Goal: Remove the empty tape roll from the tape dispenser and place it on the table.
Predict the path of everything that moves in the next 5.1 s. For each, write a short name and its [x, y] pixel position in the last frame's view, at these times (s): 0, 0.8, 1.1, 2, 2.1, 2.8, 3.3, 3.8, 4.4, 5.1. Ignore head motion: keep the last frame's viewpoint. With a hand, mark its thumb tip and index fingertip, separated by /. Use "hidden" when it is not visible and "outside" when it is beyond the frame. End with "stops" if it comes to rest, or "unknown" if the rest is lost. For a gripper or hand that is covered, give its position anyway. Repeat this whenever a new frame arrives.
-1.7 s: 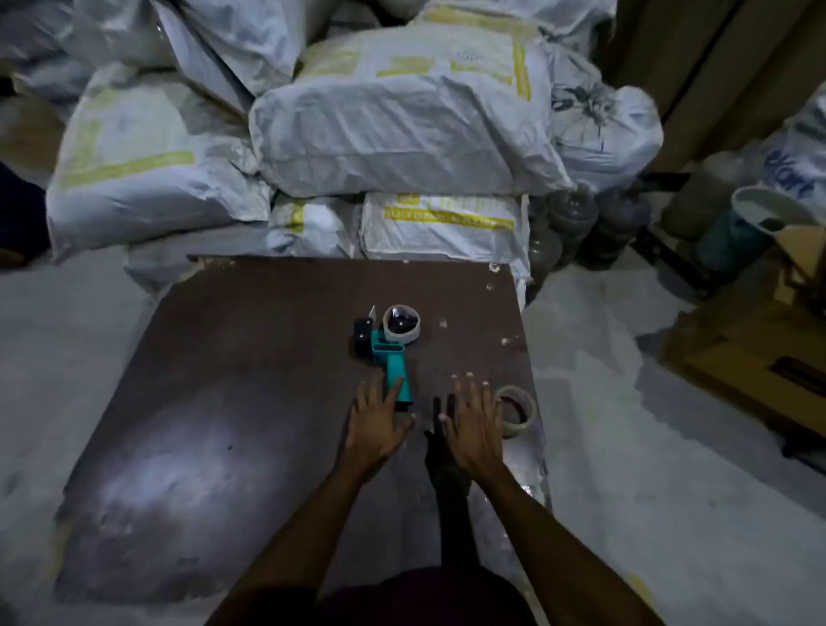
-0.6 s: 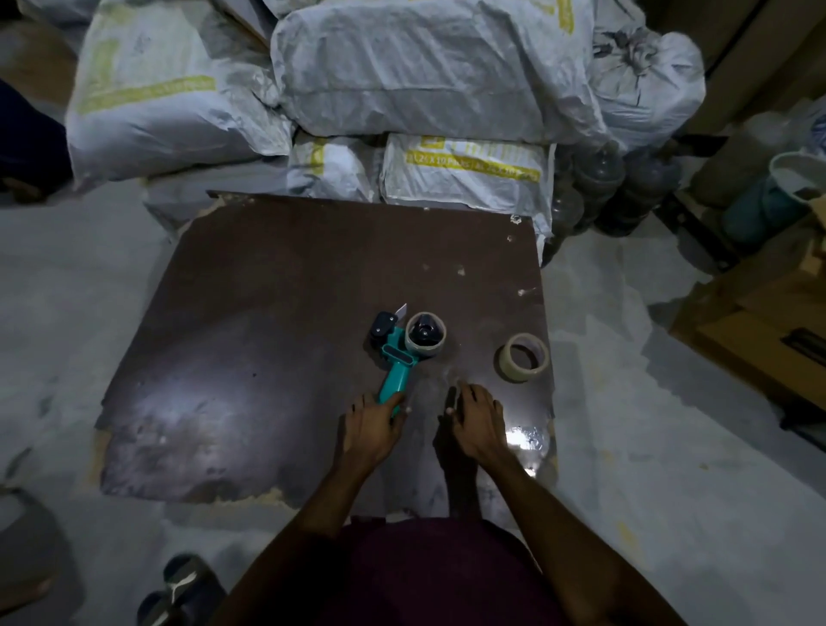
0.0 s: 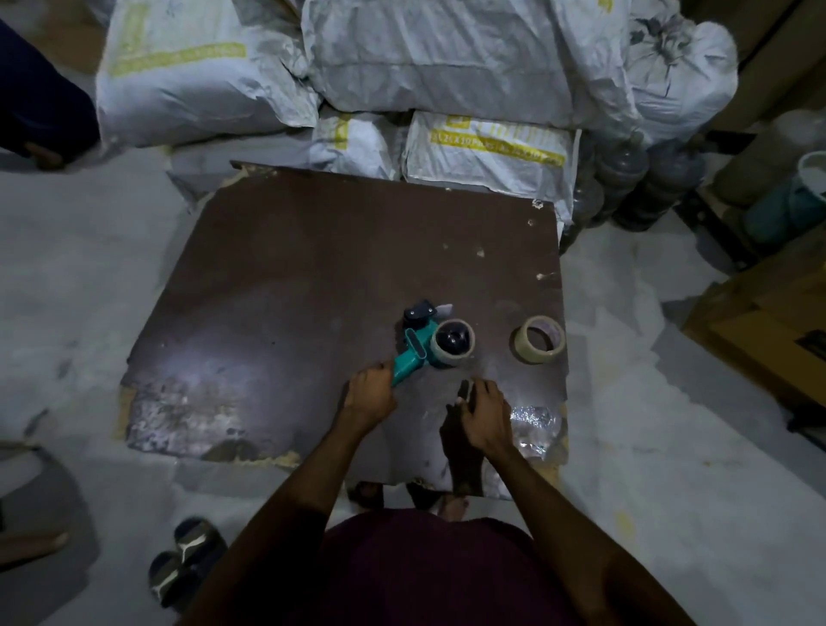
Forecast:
teal tape dispenser: [417, 345] [423, 362] stops
empty cardboard tape roll: [452, 342] [455, 379] [456, 380] stops
left hand: [387, 392]/[388, 361] [440, 389]/[435, 397] [445, 382]/[438, 396] [442, 384]/[436, 389] [445, 380]/[437, 387] [448, 382]/[439, 384] [449, 386]/[445, 394] [450, 387]/[448, 391] [446, 392]/[447, 387] [451, 384]/[449, 381]
right hand: [462, 401]/[471, 385] [467, 378]/[472, 372] [473, 384]/[480, 380] stops

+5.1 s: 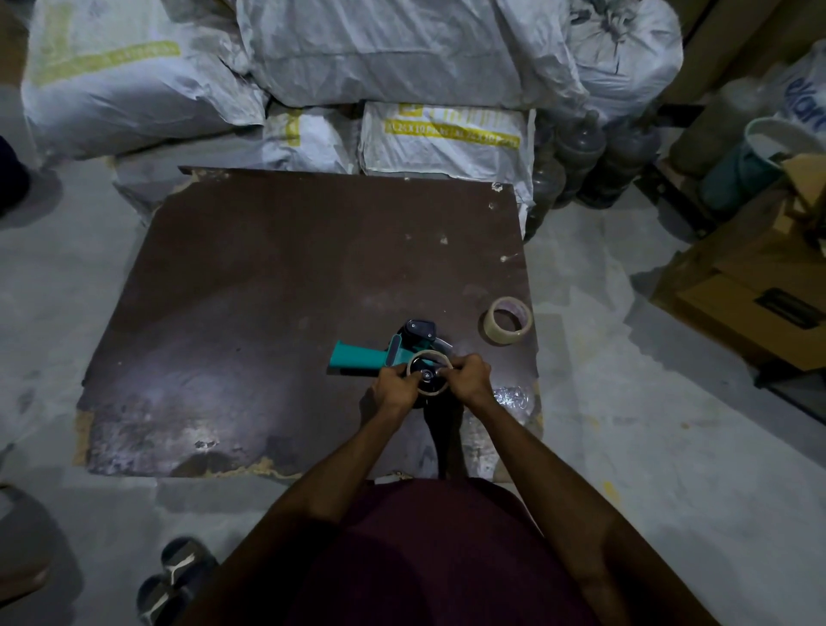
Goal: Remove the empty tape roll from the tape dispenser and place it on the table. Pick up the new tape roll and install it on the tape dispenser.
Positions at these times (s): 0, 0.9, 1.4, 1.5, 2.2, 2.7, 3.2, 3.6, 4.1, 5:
empty cardboard tape roll: [429, 373] [428, 370] [429, 369] [429, 369] [386, 352] [266, 401] [220, 412] [209, 397] [216, 398] [216, 398]
left hand: [421, 372]/[419, 370] [421, 373]/[418, 369] [419, 374]/[406, 368] [418, 373]/[404, 367] [375, 356]/[373, 350] [245, 412]/[241, 412] [201, 429]/[204, 426] [200, 427]/[201, 420] [316, 409]/[319, 403] [375, 395]/[374, 362]
right hand: [439, 373]/[441, 373] [439, 372]/[449, 376] [435, 378]/[441, 376] [434, 377]/[442, 379] [396, 352]/[395, 348] [275, 398]/[276, 383] [229, 411]/[227, 403] [228, 412]/[220, 390] [336, 400]/[333, 376] [468, 366]/[465, 353]

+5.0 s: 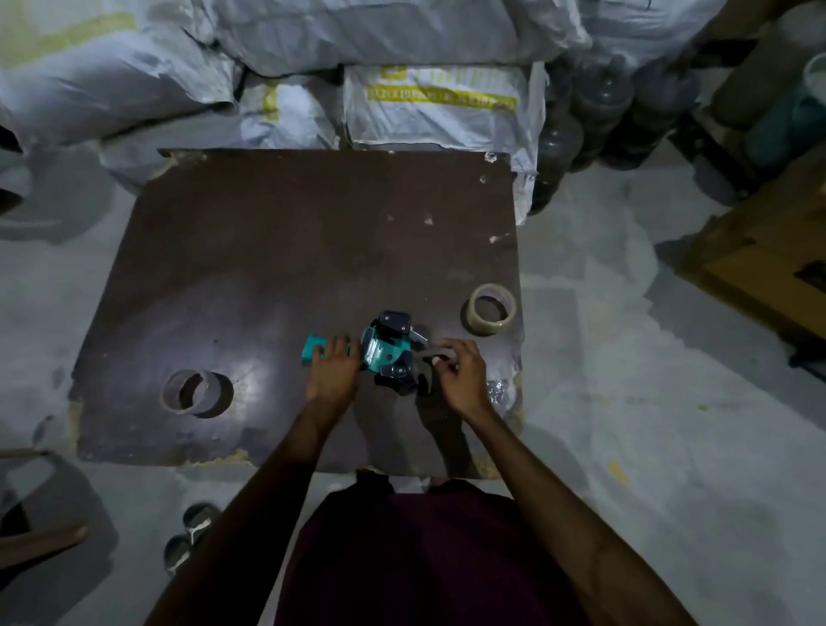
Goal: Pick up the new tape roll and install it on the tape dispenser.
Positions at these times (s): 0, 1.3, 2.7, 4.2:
teal tape dispenser: [373, 351] [366, 344] [362, 340] [366, 320]
new tan tape roll: [490, 310] [440, 362] [422, 350] [416, 317]
left hand: [348, 390]/[348, 356] [410, 377]/[408, 377] [405, 363]/[412, 344] [405, 350]/[406, 303]
right hand: [440, 362]/[438, 349] [433, 371]/[432, 373] [439, 356]/[435, 360] [425, 310]/[425, 319]

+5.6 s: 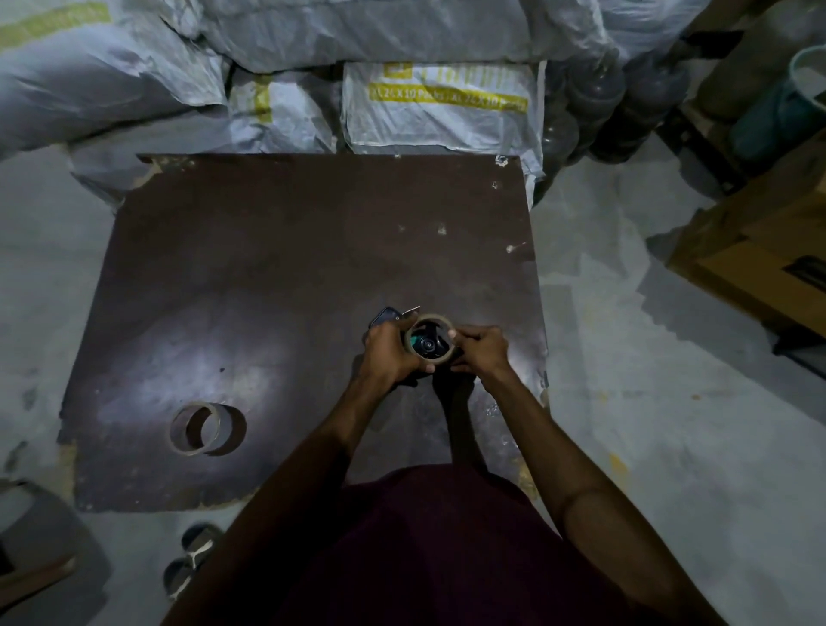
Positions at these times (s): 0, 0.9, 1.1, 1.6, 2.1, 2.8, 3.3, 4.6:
left hand: [437, 375]/[418, 322] [435, 374]/[418, 326] [438, 375]/[422, 324] [431, 375]/[422, 326] [433, 371]/[412, 316] [431, 365]/[414, 314] [430, 362]/[412, 312] [399, 375]/[381, 360]
right hand: [449, 333]/[450, 332] [449, 336]/[453, 333] [449, 337]/[453, 334] [447, 337]/[454, 340] [446, 336]/[455, 348] [445, 340]/[456, 347] [445, 338]/[454, 345] [452, 366]/[452, 366]

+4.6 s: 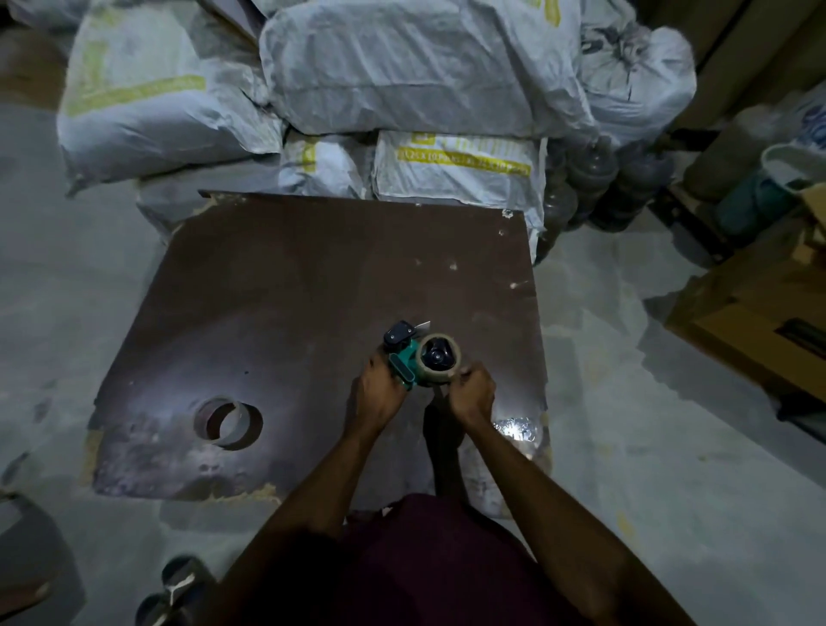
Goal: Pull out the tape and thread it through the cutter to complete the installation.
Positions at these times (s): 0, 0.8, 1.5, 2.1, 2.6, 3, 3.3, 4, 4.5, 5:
teal tape dispenser: [407, 360] [416, 385] [429, 390] [431, 397] [432, 412] [434, 415] [434, 415] [439, 420] stops
new tan tape roll: [438, 358] [441, 356] [442, 363] [441, 373] [441, 381] stops
left hand: [410, 382]/[393, 369] [387, 406]/[388, 404] [416, 382]/[410, 354] [416, 390]/[414, 365] [426, 394]/[420, 375] [422, 404]/[413, 394] [417, 403]/[413, 394] [420, 401]/[417, 399] [428, 416]/[421, 396] [423, 411]/[420, 409]
right hand: [458, 378]/[458, 378] [419, 413]/[429, 360] [441, 423]/[450, 367] [445, 432]/[443, 380] [451, 446]/[449, 390] [451, 444]/[441, 389] [452, 443]/[441, 389] [452, 444]/[445, 392] [457, 445]/[449, 396] [423, 439]/[463, 388]

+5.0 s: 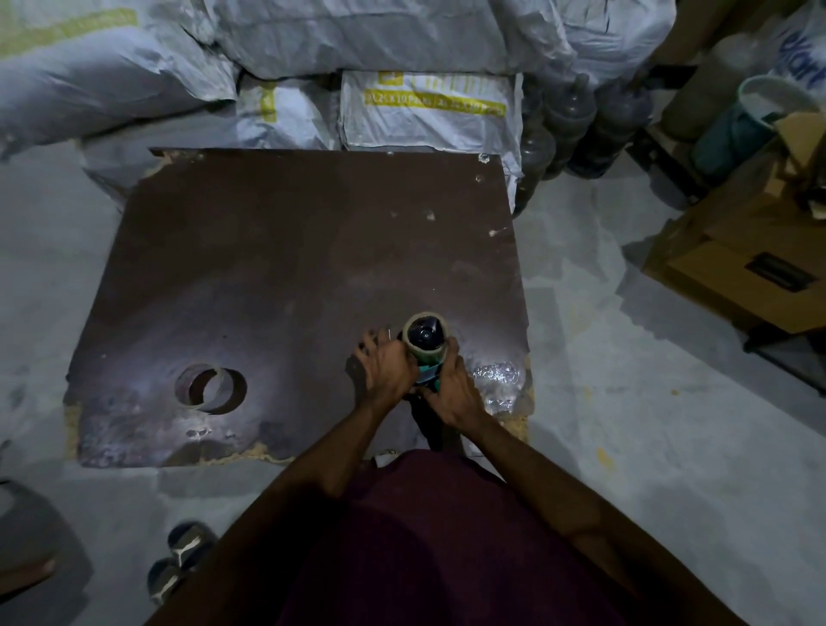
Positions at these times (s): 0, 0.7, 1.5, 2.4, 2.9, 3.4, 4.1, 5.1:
teal tape dispenser: [425, 369] [416, 364] [411, 356] [418, 349] [418, 349] [420, 346] [426, 349] [423, 311]
left hand: [407, 362]/[405, 361] [400, 357]/[394, 339] [382, 356]/[377, 362] [382, 352]/[376, 353] [380, 337]/[374, 327] [379, 339]/[380, 343] [376, 332]/[384, 331] [418, 324]/[428, 340]
right hand: [409, 388]/[446, 337] [417, 376]/[442, 352] [413, 366]/[439, 346] [404, 348]/[439, 343] [400, 350]/[435, 347] [409, 344]/[426, 343] [419, 342]/[433, 367] [435, 314]/[425, 308]

